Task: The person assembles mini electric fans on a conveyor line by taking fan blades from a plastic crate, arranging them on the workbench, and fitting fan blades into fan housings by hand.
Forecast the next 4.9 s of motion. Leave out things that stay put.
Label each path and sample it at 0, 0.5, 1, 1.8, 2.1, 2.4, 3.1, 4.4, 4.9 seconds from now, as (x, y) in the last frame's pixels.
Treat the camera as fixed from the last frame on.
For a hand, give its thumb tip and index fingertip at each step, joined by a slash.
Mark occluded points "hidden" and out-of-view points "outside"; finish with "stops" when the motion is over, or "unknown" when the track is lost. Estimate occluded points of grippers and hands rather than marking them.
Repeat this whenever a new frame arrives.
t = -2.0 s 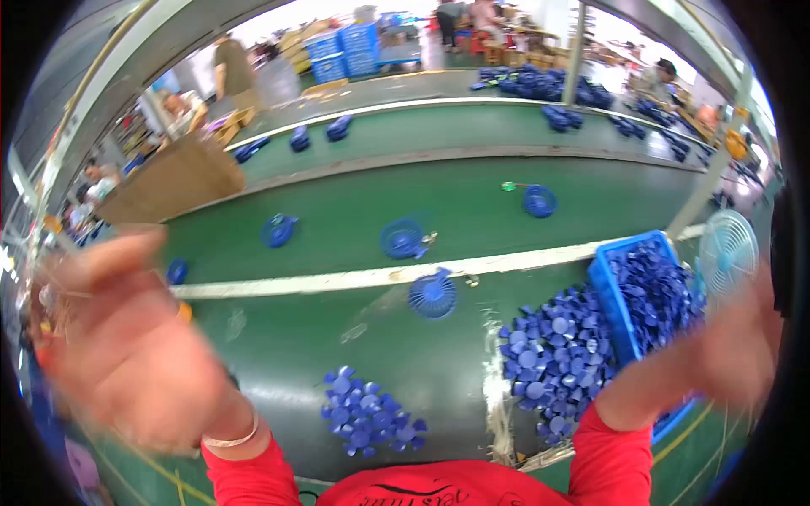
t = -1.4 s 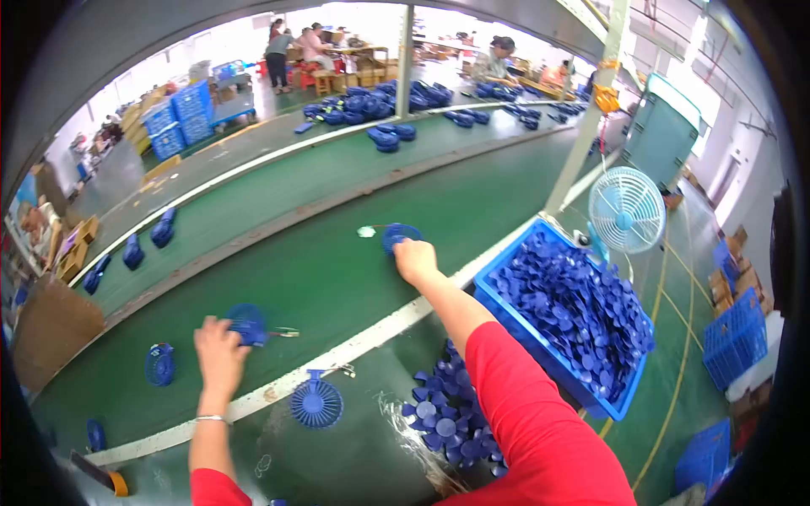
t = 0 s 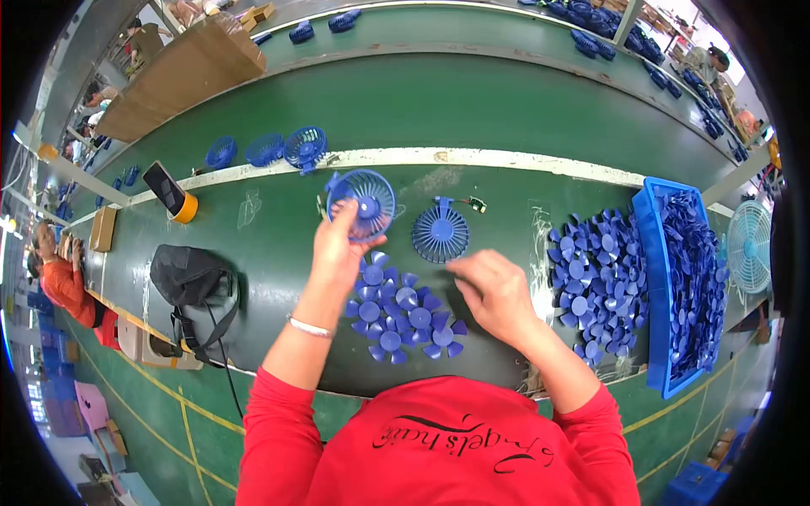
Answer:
blue fan housing: (361, 205) (467, 153) (451, 162) (466, 200) (469, 200) (511, 128) hidden (592, 113) (592, 113)
black bag: (190, 276) (190, 276) (190, 276) (190, 276) (190, 276) (190, 276) (190, 276) (182, 257) (171, 266)
black cable: (230, 377) (230, 377) (230, 377) (230, 377) (230, 377) (220, 388) (198, 414) (210, 384) (210, 384)
blue fan blade: hidden hidden (474, 225) (433, 193) (448, 191) (490, 126) hidden hidden hidden
left hand: (352, 202)/(360, 199) (424, 152)/(431, 153) (389, 162)/(400, 165) (445, 201)/(429, 185) (446, 199)/(433, 179) (423, 155)/(399, 132) (210, 371)/(220, 381) (206, 265)/(162, 273) (178, 282)/(147, 270)
right hand: (460, 285)/(449, 265) (425, 327)/(415, 301) (482, 241)/(480, 212) (449, 210)/(470, 158) (441, 210)/(462, 192) (482, 140)/(506, 132) (305, 429)/(295, 427) (343, 435)/(346, 424) (315, 424)/(296, 425)

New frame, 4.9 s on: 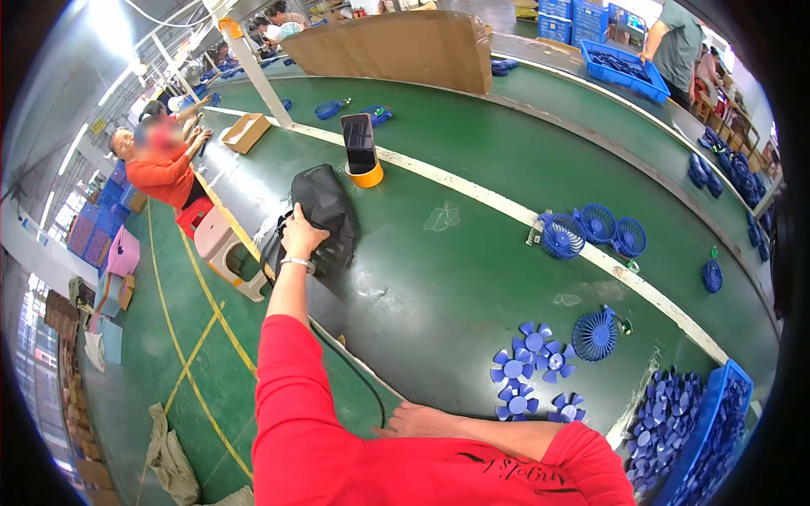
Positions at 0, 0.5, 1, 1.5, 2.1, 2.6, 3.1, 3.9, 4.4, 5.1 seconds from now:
blue fan housing: (595, 223) (595, 223) (595, 223) (653, 254) (542, 228) (534, 228) stops
blue fan housing: (628, 237) (628, 237) (628, 237) (683, 267) (663, 294) (536, 265) (598, 307) (635, 351) (677, 384) (673, 365)
blue fan blade: (554, 361) (554, 361) (554, 361) (554, 361) (554, 361) (552, 357) (601, 383) (598, 384) (606, 355) (613, 347)
left hand: (324, 234)/(295, 202) (409, 391)/(400, 380) (419, 431)/(432, 411) (636, 270)/(633, 252) (536, 241)/(534, 222) (518, 261)/(516, 261) (560, 297)/(561, 292) (567, 311)/(578, 313) (611, 360)/(605, 339) (622, 355)/(626, 319)
right hand: (398, 437)/(378, 429) (567, 423)/(564, 421) (624, 388)/(628, 381) (671, 284)/(672, 285) (625, 326)/(632, 319) (558, 381)/(558, 370) (618, 388)/(617, 381) (602, 398)/(612, 382) (607, 379)/(627, 362) (616, 361)/(636, 351)

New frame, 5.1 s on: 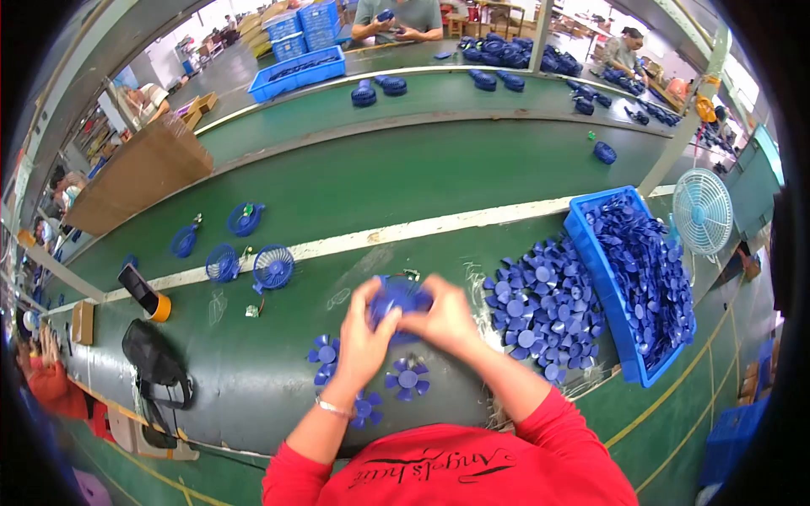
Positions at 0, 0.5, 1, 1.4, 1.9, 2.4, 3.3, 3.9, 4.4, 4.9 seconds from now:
blue fan housing: (388, 303) (393, 300) (348, 329) (343, 342) (365, 327) (539, 171) stops
blue fan housing: (399, 306) (520, 152) stops
blue fan housing: (244, 218) (244, 218) (244, 218) (244, 218) (244, 218) (322, 193) (224, 305) (316, 308) (342, 325) (378, 324)
blue fan blade: (408, 378) (398, 384) (393, 322) (363, 329) (391, 323) hidden hidden hidden hidden hidden
blue fan blade: (325, 353) (325, 353) (325, 353) (325, 353) (325, 353) (325, 353) (320, 361) (404, 321) (379, 316) (385, 333)
left hand: (397, 312)/(375, 282) (413, 315)/(380, 278) (330, 311)/(347, 297) (372, 334)/(361, 319) (391, 326)/(378, 313) (312, 203)/(304, 199) (260, 311)/(260, 291) (322, 306)/(323, 299) (379, 318)/(371, 306) (387, 336)/(377, 324)
right hand: (400, 319)/(419, 293) (415, 394)/(398, 382) (395, 339)/(394, 308) (377, 347)/(375, 317) (388, 336)/(410, 317) (399, 321)/(399, 300) (332, 364)/(315, 360) (410, 331)/(413, 315) (387, 337)/(385, 308) (383, 345)/(401, 321)

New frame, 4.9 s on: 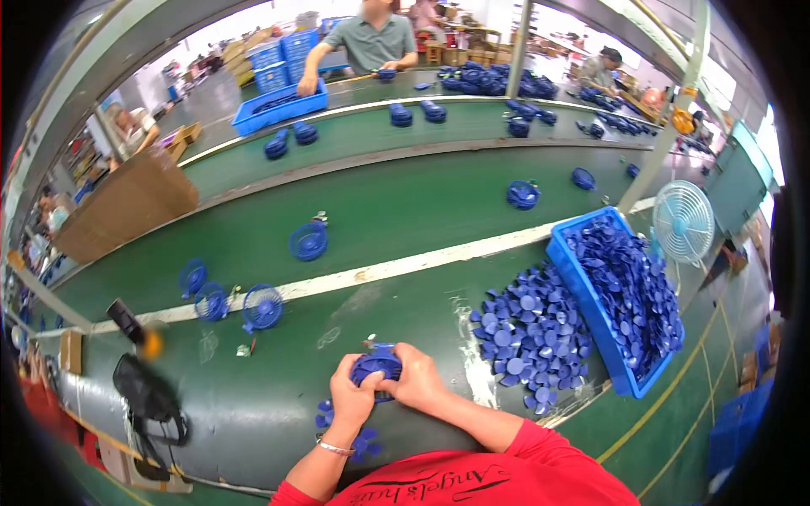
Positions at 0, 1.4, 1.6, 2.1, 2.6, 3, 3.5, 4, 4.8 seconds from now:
blue fan housing: (377, 372) (432, 230) stops
blue fan housing: (309, 240) (313, 321) (325, 330) (391, 348) (402, 353) (402, 353) (391, 373) (392, 258) (474, 206)
blue fan housing: (192, 277) (192, 277) (192, 277) (192, 277) (192, 277) (192, 277) (192, 277) (192, 277) (339, 249)
blue fan blade: (328, 415) (386, 368) (388, 363) (365, 365) (381, 368) (379, 369) (378, 374) (411, 258) hidden
blue fan blade: (362, 444) (362, 444) (362, 444) (362, 444) (362, 444) (362, 444) (362, 444) (362, 444) (406, 399)
left hand: (379, 373)/(369, 361) (292, 319)/(304, 320) (308, 332)/(312, 330) (352, 362)/(351, 352) (379, 370)/(365, 359) (379, 370)/(364, 359) (377, 377)/(365, 366) (339, 292)/(328, 281) (311, 248)/(304, 245)
right hand: (377, 382)/(392, 358) (390, 379)/(385, 354) (394, 372)/(393, 356) (378, 373)/(369, 351) (384, 379)/(377, 359) (382, 380)/(377, 352) (379, 389)/(382, 359) (403, 272)/(416, 263) (434, 402)/(416, 389)

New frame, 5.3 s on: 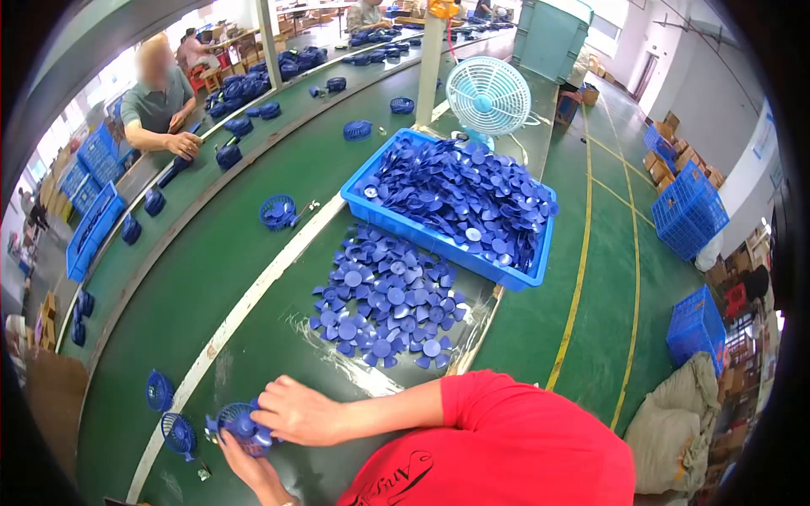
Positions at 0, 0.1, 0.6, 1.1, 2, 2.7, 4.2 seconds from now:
blue fan housing: (240, 426) (251, 430) (243, 448) (229, 449) (216, 252) stops
blue fan blade: (253, 426) (256, 430) (270, 436) (282, 423) hidden hidden hidden
pile of blue fan blades: (386, 300) (386, 300) (386, 300) (386, 300) (386, 302) (309, 395) (286, 427)
left hand: (221, 431)/(222, 417) (231, 440)/(237, 423) (273, 435)/(257, 427) (279, 429)/(260, 425) (367, 251)/(350, 228) (287, 365)/(273, 334) (224, 434)/(216, 422)
right hand: (277, 434)/(258, 418) (272, 434)/(258, 422) (279, 441)/(263, 422) (282, 442)/(281, 415) (417, 306)/(427, 272) (323, 410)/(320, 374) (329, 397)/(327, 391)

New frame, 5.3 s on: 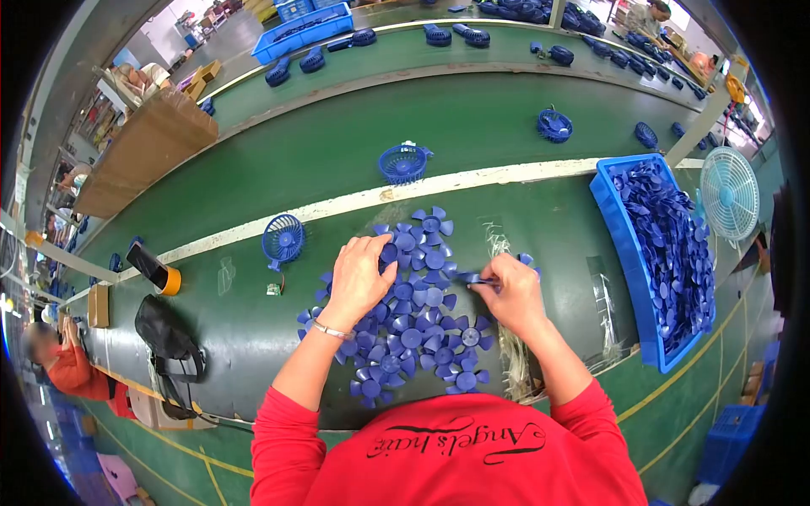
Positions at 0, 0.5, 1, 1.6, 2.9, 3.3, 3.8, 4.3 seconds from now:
blue fan housing: (402, 163) (402, 163) (402, 163) (428, 146) (408, 264) (418, 261) (429, 270) (493, 107)
blue fan blade: (383, 253) (353, 270) hidden hidden hidden hidden hidden hidden
left hand: (392, 267)/(387, 238) (339, 270)/(351, 257) (377, 226)/(376, 213) (405, 159)/(401, 153) (391, 262)/(390, 248) (408, 273)/(388, 249) (423, 275)/(406, 252) (265, 245)/(254, 238)
right hand: (478, 290)/(488, 278) (414, 301)/(415, 296) (452, 232)/(453, 226) (521, 220)/(518, 207) (419, 283)/(410, 259) (414, 284)/(428, 235) (426, 282)/(445, 261) (524, 277)/(522, 256)

